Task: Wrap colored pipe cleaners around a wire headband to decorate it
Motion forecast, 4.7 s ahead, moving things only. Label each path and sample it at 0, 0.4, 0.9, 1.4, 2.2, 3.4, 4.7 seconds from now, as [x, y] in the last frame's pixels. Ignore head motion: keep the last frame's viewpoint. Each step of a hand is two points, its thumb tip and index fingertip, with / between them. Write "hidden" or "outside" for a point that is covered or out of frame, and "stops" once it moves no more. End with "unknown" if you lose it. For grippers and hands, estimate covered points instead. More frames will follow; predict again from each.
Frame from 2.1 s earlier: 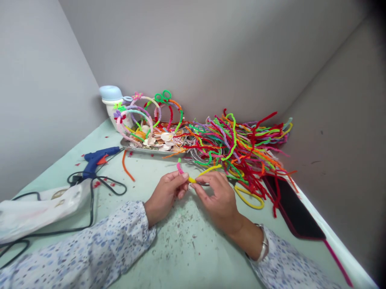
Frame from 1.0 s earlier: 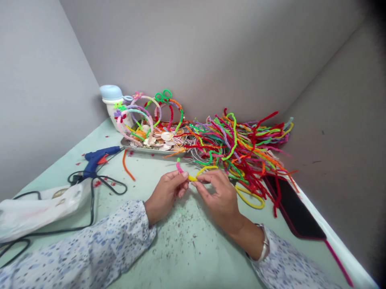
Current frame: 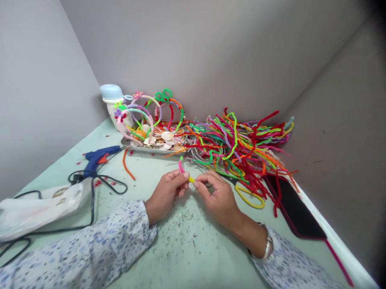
yellow pipe cleaner: [192, 180] [192, 182] [193, 183] [193, 182] [193, 181] [193, 181] [198, 191]

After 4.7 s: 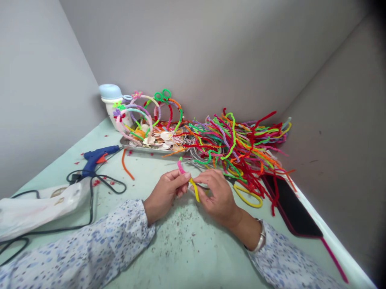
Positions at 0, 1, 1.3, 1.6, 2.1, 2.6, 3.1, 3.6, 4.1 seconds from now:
yellow pipe cleaner: [196, 190] [222, 201] [222, 189] [219, 179] [213, 174] [213, 174] [211, 171] stops
left hand: [192, 174]/[186, 184] [191, 174]/[186, 182] [191, 173]/[186, 182] [192, 173]/[186, 182] [192, 174]/[187, 183] [198, 181]/[196, 184] [192, 175]/[187, 183] [187, 169]/[186, 180] [188, 170]/[186, 180]

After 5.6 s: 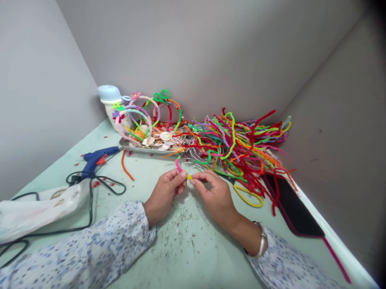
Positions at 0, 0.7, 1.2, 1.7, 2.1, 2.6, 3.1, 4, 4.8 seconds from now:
partly wrapped wire headband: [181, 171] [183, 171] [182, 172] [182, 169] [182, 169] [182, 170] [178, 173] [187, 176] [181, 180]
left hand: [188, 172]/[185, 181] [189, 173]/[185, 184] [189, 174]/[185, 184] [188, 173]/[185, 182] [189, 173]/[186, 182] [194, 181]/[194, 183] [189, 176]/[188, 185] [186, 182]/[189, 172] [186, 181]/[189, 183]
right hand: [193, 180]/[192, 179] [193, 181]/[191, 185] [194, 181]/[191, 186] [193, 182]/[189, 188] [194, 181]/[190, 188] [197, 178]/[193, 175] [199, 179]/[193, 179] [201, 178]/[196, 173] [196, 190]/[194, 190]

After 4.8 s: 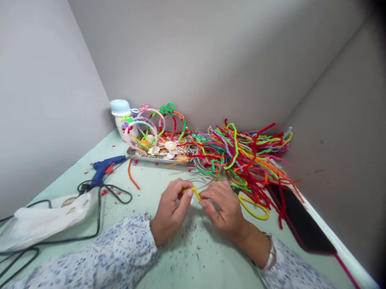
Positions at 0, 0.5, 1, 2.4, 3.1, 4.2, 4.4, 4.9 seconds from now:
partly wrapped wire headband: [186, 190] [186, 191] [187, 193] [189, 195] [191, 196] [191, 197] [192, 198] [193, 200]
yellow pipe cleaner: [197, 193] [196, 198] [199, 204] [228, 223] [228, 195] [211, 178] [207, 177] [205, 181]
left hand: [191, 191]/[194, 193] [190, 190]/[192, 194] [190, 192]/[194, 196] [194, 195]/[195, 199] [195, 197]/[196, 202] [195, 199]/[192, 204] [194, 199]/[193, 203] [194, 201]/[194, 206]
right hand: [201, 201]/[199, 200] [202, 200]/[195, 200] [206, 197]/[200, 197] [206, 203]/[198, 201] [205, 198]/[199, 198] [200, 192]/[201, 199] [199, 192]/[202, 200] [198, 195]/[204, 202]

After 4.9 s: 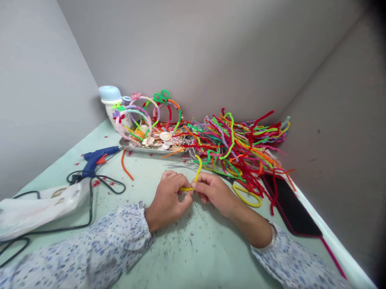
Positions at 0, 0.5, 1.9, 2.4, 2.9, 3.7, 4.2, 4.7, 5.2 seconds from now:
partly wrapped wire headband: [186, 189] [187, 189] [191, 188] [191, 186] [189, 186] [188, 182] [186, 181] [188, 182] [189, 182]
yellow pipe cleaner: [199, 170] [194, 170] [188, 175] [192, 171] [188, 176] [190, 182] [191, 185] [196, 205] [197, 204]
left hand: [188, 190]/[188, 194] [190, 191]/[189, 195] [194, 190]/[198, 190] [193, 188]/[196, 186] [191, 188]/[194, 188] [184, 177]/[187, 179] [187, 180]/[190, 184] [186, 178]/[189, 184] [188, 180]/[189, 189]
right hand: [191, 184]/[198, 191] [194, 180]/[198, 189] [198, 175]/[196, 178] [199, 175]/[198, 174] [200, 178]/[198, 176] [198, 187]/[197, 185] [194, 184]/[192, 186] [196, 187]/[194, 184] [201, 177]/[199, 173]

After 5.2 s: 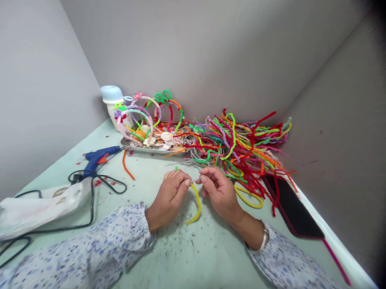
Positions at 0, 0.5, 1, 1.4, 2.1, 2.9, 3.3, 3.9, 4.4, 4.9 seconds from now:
yellow pipe cleaner: [199, 204] [199, 205] [202, 209] [205, 210] [201, 198] [192, 177] [187, 167] [186, 165] [193, 167] [195, 162]
right hand: [203, 178]/[200, 173] [204, 176]/[201, 174] [203, 176]/[201, 175] [202, 177]/[201, 177] [202, 179]/[201, 182] [200, 180]/[200, 182] [199, 182]/[199, 183] [197, 183]/[197, 184] [200, 179]/[200, 180] [200, 178]/[200, 180]

